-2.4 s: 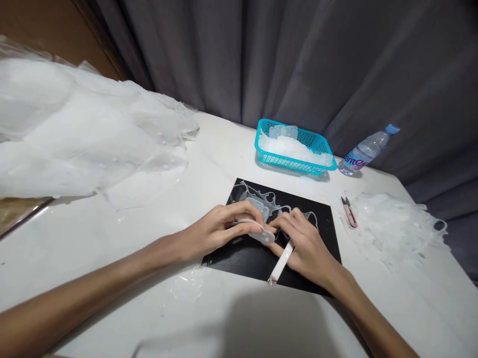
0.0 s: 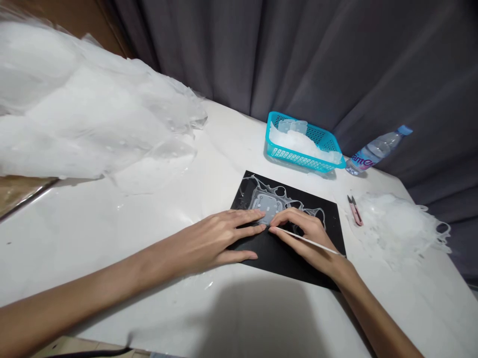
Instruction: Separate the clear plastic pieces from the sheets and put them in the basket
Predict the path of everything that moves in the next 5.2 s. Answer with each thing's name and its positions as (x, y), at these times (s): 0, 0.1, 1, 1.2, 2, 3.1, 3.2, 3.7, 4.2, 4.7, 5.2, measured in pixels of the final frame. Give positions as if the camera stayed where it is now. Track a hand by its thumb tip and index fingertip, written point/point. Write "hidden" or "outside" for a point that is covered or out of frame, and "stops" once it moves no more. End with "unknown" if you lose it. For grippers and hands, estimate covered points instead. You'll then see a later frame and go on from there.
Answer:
flat white trimming blade: (306, 241) (306, 241) (298, 258) (297, 260) (360, 204) (297, 257) (293, 254) (299, 216) (326, 225) (312, 238) (432, 221)
stringy plastic offcut web: (293, 203) (293, 203) (293, 203) (293, 203) (306, 215) (316, 216) (317, 217) (281, 221) (306, 216) (304, 219) (393, 228)
clear plastic piece: (266, 209) (266, 209) (266, 207) (266, 206) (315, 185) (261, 238) (261, 238) (279, 261) (261, 220) (263, 218) (260, 214)
left hand: (256, 258)/(270, 228) (257, 258)/(269, 228) (257, 257)/(267, 231) (257, 229)/(258, 224) (251, 220)/(249, 230) (272, 229)/(266, 220) (273, 229)/(266, 221) (272, 279)/(278, 278) (262, 208)/(259, 212) (261, 203)/(260, 210) (265, 196)/(260, 205)
right hand: (274, 229)/(273, 231) (274, 229)/(273, 231) (271, 230)/(264, 222) (269, 229)/(261, 216) (336, 181)/(331, 185) (284, 222)/(276, 230) (281, 223)/(278, 236) (290, 206)/(296, 219) (332, 199)/(318, 196) (300, 228)/(301, 206) (422, 210)/(426, 221)

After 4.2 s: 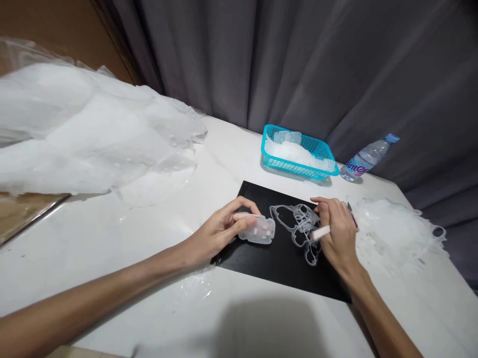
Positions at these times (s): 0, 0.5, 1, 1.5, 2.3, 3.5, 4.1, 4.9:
flat white trimming blade: (321, 233) (310, 246) (431, 226) (408, 224) (288, 283) (289, 247) stops
pink thread snips: (353, 215) (353, 215) (353, 215) (353, 215) (353, 215) (351, 213) (371, 200) (291, 229)
stringy plastic offcut web: (300, 225) (299, 227) (392, 234) hidden hidden hidden hidden hidden
clear plastic piece: (257, 230) (259, 227) (257, 224) (258, 228) (261, 233) (256, 248) (257, 240) (257, 235)
left hand: (257, 218)/(256, 221) (256, 213)/(256, 220) (260, 206)/(257, 215) (260, 211)/(261, 219) (270, 236)/(270, 223) (268, 239)/(260, 232) (270, 242)/(264, 236) (270, 236)/(260, 233)
right hand: (325, 207)/(313, 204) (297, 236)/(298, 214) (419, 215)/(425, 226) (406, 208)/(395, 190) (280, 248)/(272, 240) (351, 212)/(349, 212) (367, 198)/(368, 198) (292, 234)/(279, 231)

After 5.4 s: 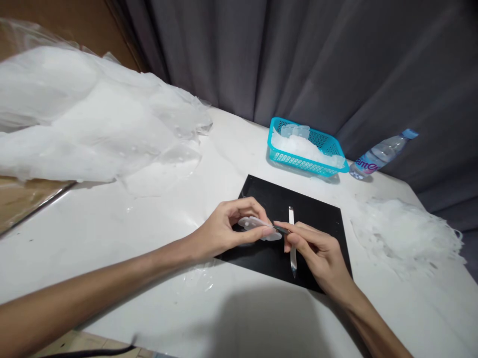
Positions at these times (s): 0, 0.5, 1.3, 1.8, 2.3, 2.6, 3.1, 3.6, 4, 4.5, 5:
pink thread snips: (284, 231) (282, 230) (282, 229) (282, 229) (283, 227) (294, 225) (285, 229) (284, 229) (283, 229) (283, 228) (293, 225)
right hand: (289, 236)/(274, 224) (287, 235)/(273, 223) (287, 235)/(273, 223) (286, 234)/(273, 223) (286, 233)/(272, 224) (293, 229)/(279, 219) (289, 234)/(275, 221) (288, 235)/(274, 221) (288, 234)/(274, 221) (287, 235)/(273, 224) (296, 230)/(281, 216)

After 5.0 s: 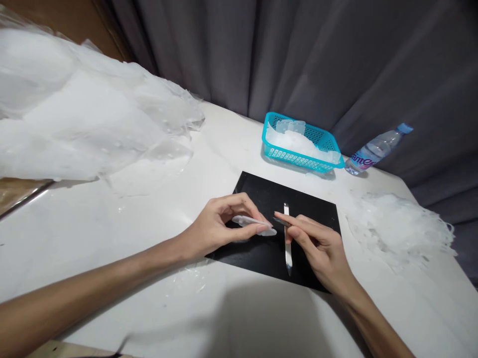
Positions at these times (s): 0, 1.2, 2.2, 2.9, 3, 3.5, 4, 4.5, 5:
flat white trimming blade: (288, 241) (288, 241) (288, 241) (312, 214) (317, 211) (329, 204) (351, 193) (359, 197) (342, 211)
pink thread snips: (287, 224) (356, 203) (354, 202) (359, 205) stops
clear plastic piece: (255, 225) (252, 235) (246, 221) (264, 194) (270, 191) (291, 123) hidden hidden hidden
clear plastic piece: hidden hidden hidden hidden hidden hidden (308, 177) (314, 180) (283, 212)
clear plastic piece: hidden hidden hidden hidden hidden hidden hidden (323, 190) (307, 224)
left hand: (266, 231)/(260, 226) (266, 220)/(260, 218) (255, 204)/(254, 200) (270, 176)/(268, 176) (278, 172)/(273, 175) (297, 123)/(297, 118) (312, 178)/(310, 169) (327, 182)/(312, 177) (293, 216)/(286, 203)
right hand: (290, 228)/(275, 214) (354, 204)/(355, 200) (355, 199)/(355, 195) (301, 218)/(294, 210) (310, 214)/(302, 210) (323, 207)/(317, 209) (339, 196)/(333, 195) (337, 190)/(327, 190) (309, 206)/(307, 212)

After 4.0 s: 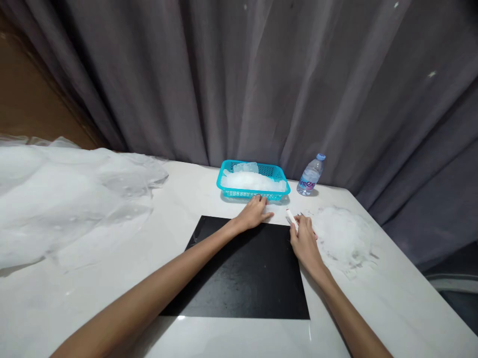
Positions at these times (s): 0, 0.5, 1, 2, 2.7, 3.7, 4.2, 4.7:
flat white trimming blade: (292, 220) (289, 223) (268, 240) (249, 241) (274, 240) (274, 235) (278, 229) (261, 241)
clear plastic piece: (270, 210) (264, 215) (232, 252) (236, 262) (236, 259) (235, 232) (261, 230) (248, 259)
clear plastic piece: hidden (274, 222) (261, 258) (242, 260) (268, 256) (263, 248) (262, 240) (248, 259)
left hand: (273, 211)/(271, 202) (271, 215)/(264, 212) (238, 254)/(238, 243) (224, 236)/(245, 246) (213, 222)/(245, 243) (234, 220)/(238, 216) (262, 225)/(261, 222) (243, 255)/(244, 254)
right hand: (295, 223)/(291, 222) (284, 219)/(282, 220) (258, 241)/(263, 245) (252, 247)/(255, 257) (271, 251)/(276, 246) (268, 238)/(270, 246) (272, 231)/(272, 235) (260, 248)/(260, 253)

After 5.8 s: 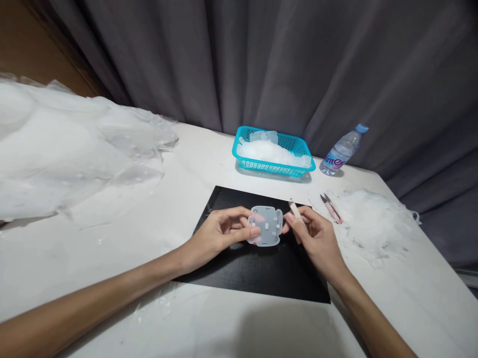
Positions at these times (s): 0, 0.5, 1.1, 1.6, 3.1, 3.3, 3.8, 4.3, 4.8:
flat white trimming blade: (297, 213) (314, 192) (315, 183) (335, 193) (306, 250) stops
clear plastic piece: (265, 226) (261, 218) (258, 219) (258, 214) (263, 238) (263, 236) (262, 235) (263, 232) (260, 227)
clear plastic piece: (265, 226) (261, 218) (258, 219) (258, 214) hidden hidden hidden hidden hidden
clear plastic piece: hidden hidden (315, 185) (318, 179) (264, 238) (263, 236) (262, 235) (263, 232) (260, 227)
left hand: (261, 231)/(262, 227) (256, 216)/(262, 219) (248, 207)/(262, 212) (247, 202)/(262, 207) (264, 238)/(264, 230) (263, 235)/(266, 224) (259, 226)/(260, 231) (260, 223)/(258, 230) (256, 220)/(255, 225)
right hand: (288, 214)/(288, 225) (310, 191)/(309, 187) (311, 186)/(312, 181) (323, 181)/(325, 184) (280, 227)/(276, 242) (281, 226)/(278, 242) (280, 228)/(274, 235) (279, 228)/(277, 226) (292, 223)/(285, 219)

